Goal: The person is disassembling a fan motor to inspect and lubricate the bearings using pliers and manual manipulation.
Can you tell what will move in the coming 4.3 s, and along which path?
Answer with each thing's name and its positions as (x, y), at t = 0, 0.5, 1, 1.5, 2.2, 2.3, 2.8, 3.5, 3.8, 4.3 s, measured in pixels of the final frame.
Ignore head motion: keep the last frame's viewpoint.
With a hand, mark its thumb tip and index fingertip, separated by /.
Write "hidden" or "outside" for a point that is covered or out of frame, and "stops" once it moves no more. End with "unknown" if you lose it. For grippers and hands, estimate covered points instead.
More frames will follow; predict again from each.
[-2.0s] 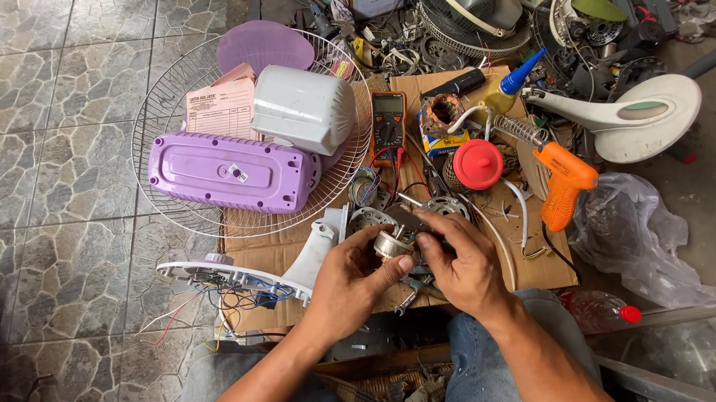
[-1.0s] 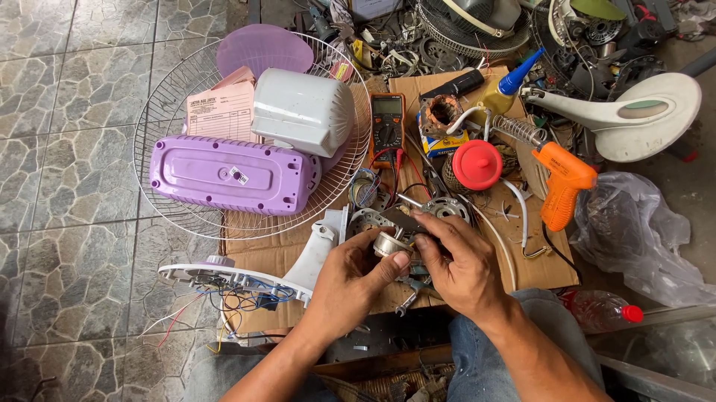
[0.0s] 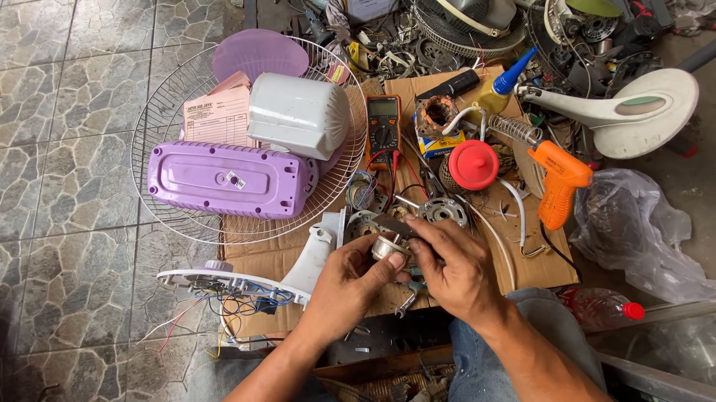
left hand: (399, 262)/(407, 252) (398, 261)/(407, 248) (398, 261)/(407, 248) (400, 264)/(399, 237) (404, 265)/(393, 232) (403, 265)/(393, 233) (402, 265)/(392, 230) (399, 262)/(394, 233) (397, 260)/(402, 244) (393, 258)/(380, 230)

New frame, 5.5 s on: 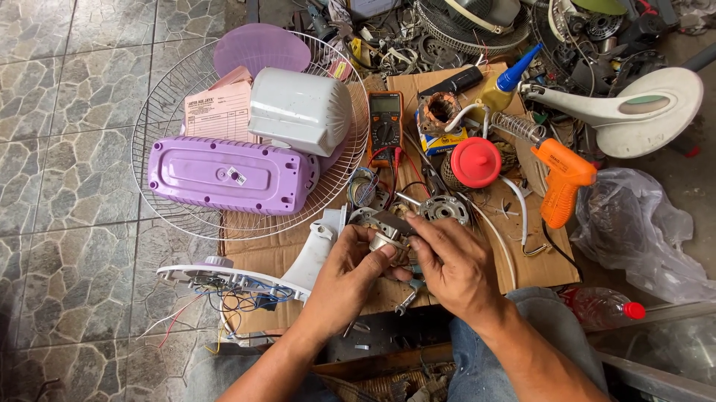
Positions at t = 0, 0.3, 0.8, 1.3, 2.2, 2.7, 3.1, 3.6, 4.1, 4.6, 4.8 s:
left hand: (386, 252)/(383, 243) (389, 253)/(380, 243) (399, 258)/(380, 241) (404, 264)/(379, 240) (405, 268)/(374, 241) (406, 267)/(375, 239) (406, 270)/(381, 238) (392, 263)/(381, 233) stops

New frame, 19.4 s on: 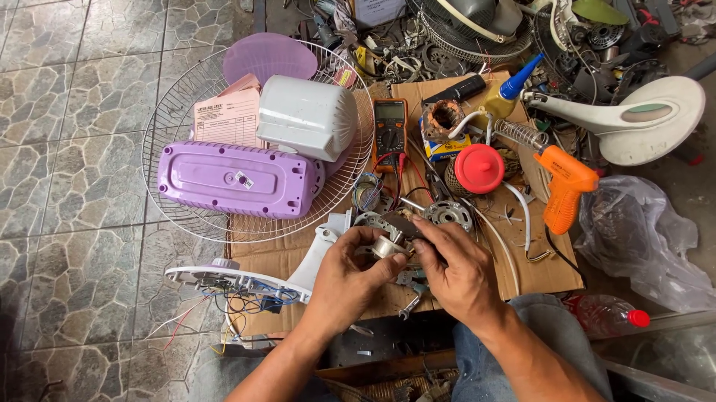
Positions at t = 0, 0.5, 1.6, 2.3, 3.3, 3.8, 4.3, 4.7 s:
left hand: (398, 263)/(391, 242) (396, 259)/(393, 242) (396, 258)/(386, 230) (398, 263)/(382, 244) (396, 260)/(383, 246) (394, 254)/(391, 244) (392, 251)/(393, 245) (390, 248)/(398, 248)

